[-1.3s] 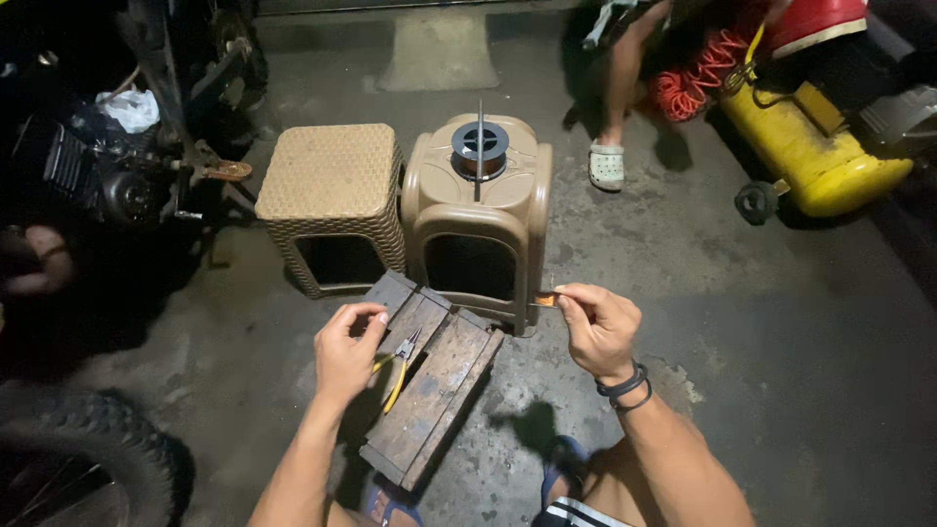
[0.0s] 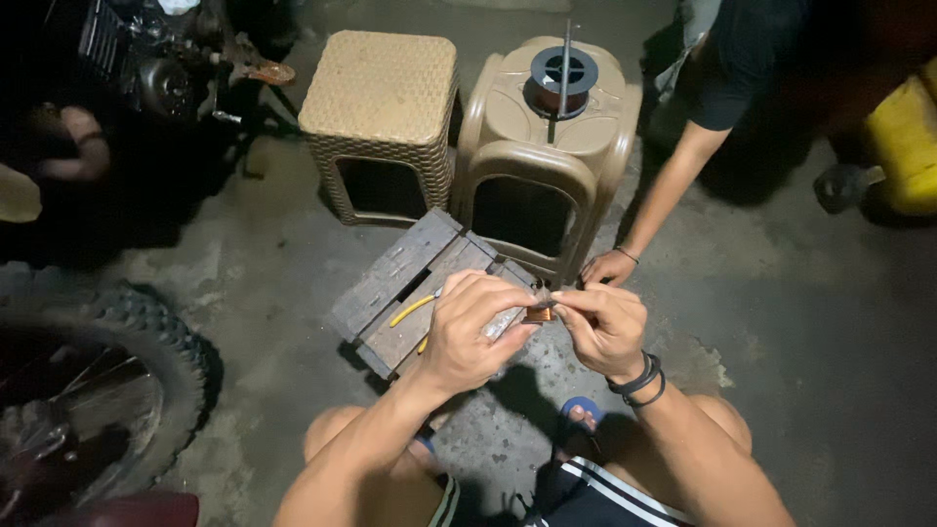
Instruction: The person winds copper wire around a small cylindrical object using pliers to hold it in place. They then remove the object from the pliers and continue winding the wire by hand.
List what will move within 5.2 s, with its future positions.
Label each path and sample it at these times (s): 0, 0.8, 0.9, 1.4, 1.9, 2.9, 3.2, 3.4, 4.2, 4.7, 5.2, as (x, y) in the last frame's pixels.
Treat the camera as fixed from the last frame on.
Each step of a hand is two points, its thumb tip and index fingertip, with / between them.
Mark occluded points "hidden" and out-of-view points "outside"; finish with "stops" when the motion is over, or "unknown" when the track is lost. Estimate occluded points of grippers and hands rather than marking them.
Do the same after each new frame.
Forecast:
small black bobbin wound with copper wire: (539, 310) (547, 326) (547, 326) (551, 334) (555, 337) (552, 343) (558, 349) (558, 348) (530, 327) stops
left hand: (537, 322)/(535, 301) (542, 332)/(529, 306) (544, 331)/(531, 305) (547, 338)/(540, 319) (543, 337)/(544, 321) (544, 344)/(552, 327) (550, 347)/(558, 335) (547, 346)/(556, 333) (522, 335)/(542, 313) (523, 332)/(529, 311) (524, 335)/(531, 317)
right hand: (558, 299)/(550, 294) (527, 322)/(536, 322) (522, 320)/(531, 323) (519, 332)/(530, 328) (527, 346)/(541, 337) (524, 340)/(527, 330) (525, 342)/(533, 333) (521, 344)/(530, 334) (541, 323)/(537, 323) (552, 316)/(539, 314) (552, 315)/(545, 312)

